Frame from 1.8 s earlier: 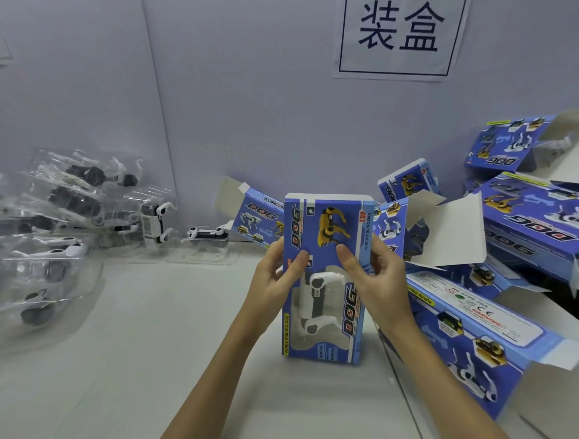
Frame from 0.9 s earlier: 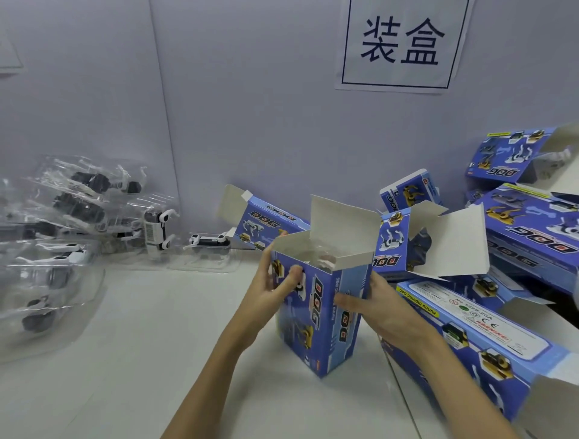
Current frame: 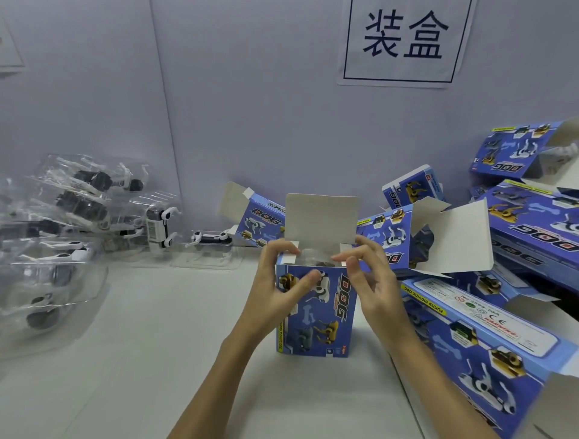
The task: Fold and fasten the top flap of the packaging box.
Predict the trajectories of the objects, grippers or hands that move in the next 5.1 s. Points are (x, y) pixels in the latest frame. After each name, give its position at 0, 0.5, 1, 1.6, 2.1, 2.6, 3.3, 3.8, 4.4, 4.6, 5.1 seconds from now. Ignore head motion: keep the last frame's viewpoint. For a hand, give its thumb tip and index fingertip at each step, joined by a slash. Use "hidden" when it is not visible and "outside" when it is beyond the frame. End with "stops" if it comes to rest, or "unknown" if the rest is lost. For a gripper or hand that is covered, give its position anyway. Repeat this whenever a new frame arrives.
blue DOG toy box: (315, 303) (315, 302) (314, 301) (297, 278) (296, 284) (291, 286) (294, 286) (303, 294) (300, 293) (302, 293) (306, 293)
left hand: (315, 262)/(299, 252) (306, 252)/(287, 224) (294, 250)/(298, 241) (342, 302)/(291, 223) (343, 323)/(316, 235) (340, 319)/(317, 238) (343, 294)/(319, 236) (346, 288)/(310, 238) (347, 290)/(323, 250) (341, 282)/(313, 232) (332, 284)/(306, 234)
right hand: (348, 257)/(334, 260) (344, 261)/(349, 232) (342, 263)/(332, 245) (335, 258)/(330, 239) (336, 262)/(336, 235) (333, 269)/(330, 232) (340, 265)/(339, 232) (344, 259)/(335, 240) (343, 257)/(333, 239) (324, 271)/(329, 241) (320, 271)/(319, 244)

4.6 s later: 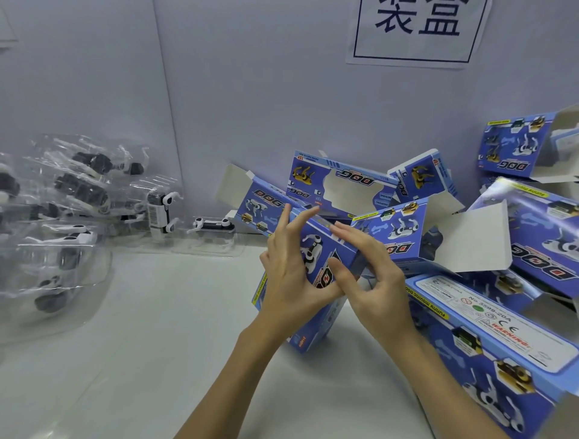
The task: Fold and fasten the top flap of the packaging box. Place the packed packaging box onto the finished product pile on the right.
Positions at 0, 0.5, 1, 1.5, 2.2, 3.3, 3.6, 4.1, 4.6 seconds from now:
blue DOG toy box: (308, 281) (312, 280) (302, 293) (316, 265) (311, 249) (317, 236) outside outside hidden
blue DOG toy box: (493, 355) (493, 355) (493, 355) (493, 355) (493, 355) (493, 355) (493, 355) (493, 355) (442, 351)
left hand: (349, 270)/(320, 218) (339, 272)/(313, 219) (313, 270)/(303, 228) (266, 223)/(279, 232) (261, 221)/(266, 219) (224, 229)/(249, 220) (238, 232)/(269, 242) (308, 255)/(322, 256) (414, 367)/(413, 288)
right hand: (331, 259)/(337, 228) (327, 259)/(326, 231) (345, 250)/(331, 228) (353, 246)/(364, 240) (361, 241)/(365, 225) (372, 231)/(380, 212) outside outside (465, 236)/(478, 249)

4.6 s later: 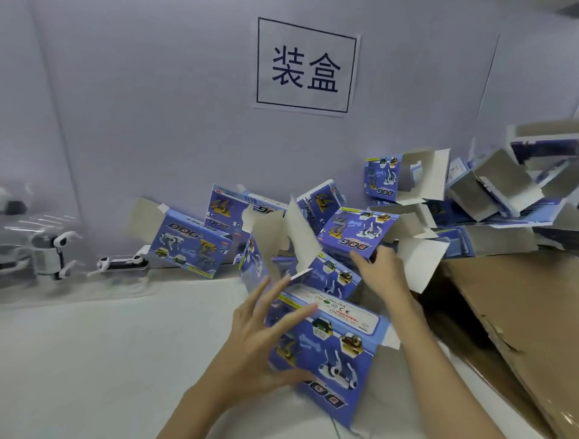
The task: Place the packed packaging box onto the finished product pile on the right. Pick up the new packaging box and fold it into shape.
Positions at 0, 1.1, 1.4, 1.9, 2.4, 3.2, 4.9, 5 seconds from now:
blue DOG toy box: (326, 351) (265, 302) (259, 317) (240, 271) (238, 297) (234, 292) hidden hidden
left hand: (314, 371)/(309, 301) (228, 275)/(227, 290) (240, 285)/(235, 284) (228, 275)/(239, 273) (231, 280)/(207, 241) (198, 267)/(198, 245) unknown
right hand: (352, 251)/(361, 260) (317, 238)/(320, 224) (306, 258)/(301, 257) (270, 270)/(273, 252) (249, 286)/(278, 244) (227, 308)/(269, 249) outside outside

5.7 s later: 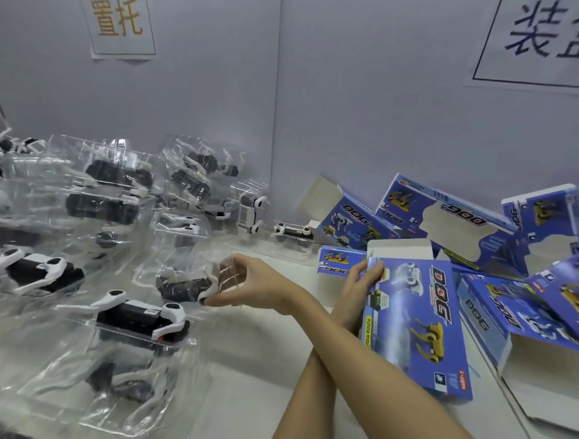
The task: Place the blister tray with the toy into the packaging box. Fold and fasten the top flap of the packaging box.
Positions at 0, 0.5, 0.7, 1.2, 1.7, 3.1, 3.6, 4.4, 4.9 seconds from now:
blue DOG toy box: hidden (400, 322) (389, 301) (338, 244) (334, 246) (368, 273) (367, 278) (433, 328) (432, 325)
clear blister tray with toy dog: (185, 285) (373, 198) (449, 196) (484, 247) (451, 262) (403, 258) (381, 262) hidden hidden
right hand: (208, 302)/(219, 276) (394, 237)/(412, 202) (460, 233)/(487, 201) (498, 298)/(520, 258) (472, 308)/(494, 268) (415, 283)/(458, 243) (395, 292)/(421, 245) (464, 277)/(456, 285) (476, 277)/(461, 278)

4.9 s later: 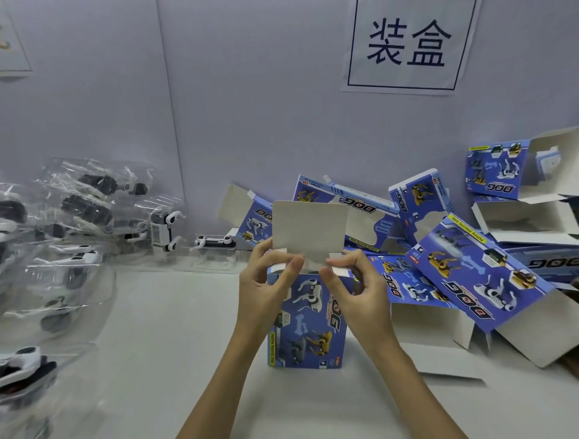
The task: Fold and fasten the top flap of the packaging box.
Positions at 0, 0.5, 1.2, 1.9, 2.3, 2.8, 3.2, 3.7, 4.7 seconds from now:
blue DOG toy box: (308, 312) (309, 310) (309, 309) (296, 276) (294, 286) (293, 288) (293, 288) (292, 288) (285, 287)
left hand: (300, 258)/(301, 258) (283, 257)/(268, 223) (286, 256)/(290, 250) (345, 295)/(295, 227) (343, 319)/(316, 240) (343, 321)/(315, 241) (344, 320)/(315, 241) (346, 316)/(314, 242) (338, 290)/(300, 226)
right hand: (329, 263)/(331, 264) (334, 259)/(340, 233) (332, 267)/(331, 257) (329, 255)/(344, 256) (334, 259)/(342, 250) (343, 256)/(342, 243) (340, 261)/(338, 246) (337, 262)/(333, 243) (336, 263)/(330, 243)

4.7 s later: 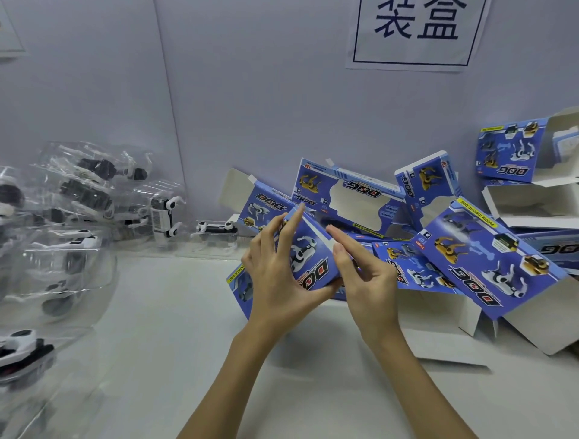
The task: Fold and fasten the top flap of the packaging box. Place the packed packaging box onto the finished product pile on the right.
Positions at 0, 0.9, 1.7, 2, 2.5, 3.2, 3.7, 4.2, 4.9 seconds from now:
blue DOG toy box: (285, 272) (277, 270) (281, 272) (284, 267) (295, 291) (300, 241) (302, 242) (313, 238) outside
clear blister tray with toy dog: hidden hidden hidden hidden hidden (303, 240) (305, 236) (313, 236) outside
left hand: (340, 275)/(301, 209) (332, 272)/(317, 241) (324, 271)/(299, 222) (334, 281)/(306, 215) (301, 274)/(308, 255) (264, 228)/(270, 225) (255, 235)/(264, 224) (280, 241)/(266, 234) (283, 249)/(305, 273)
right hand: (339, 247)/(333, 226) (327, 251)/(318, 227) (312, 262)/(310, 233) (314, 256)/(314, 226) (341, 262)/(328, 232) (348, 244)/(345, 219) (348, 246)/(334, 256) (341, 258)/(359, 230) (520, 208)/(553, 234)

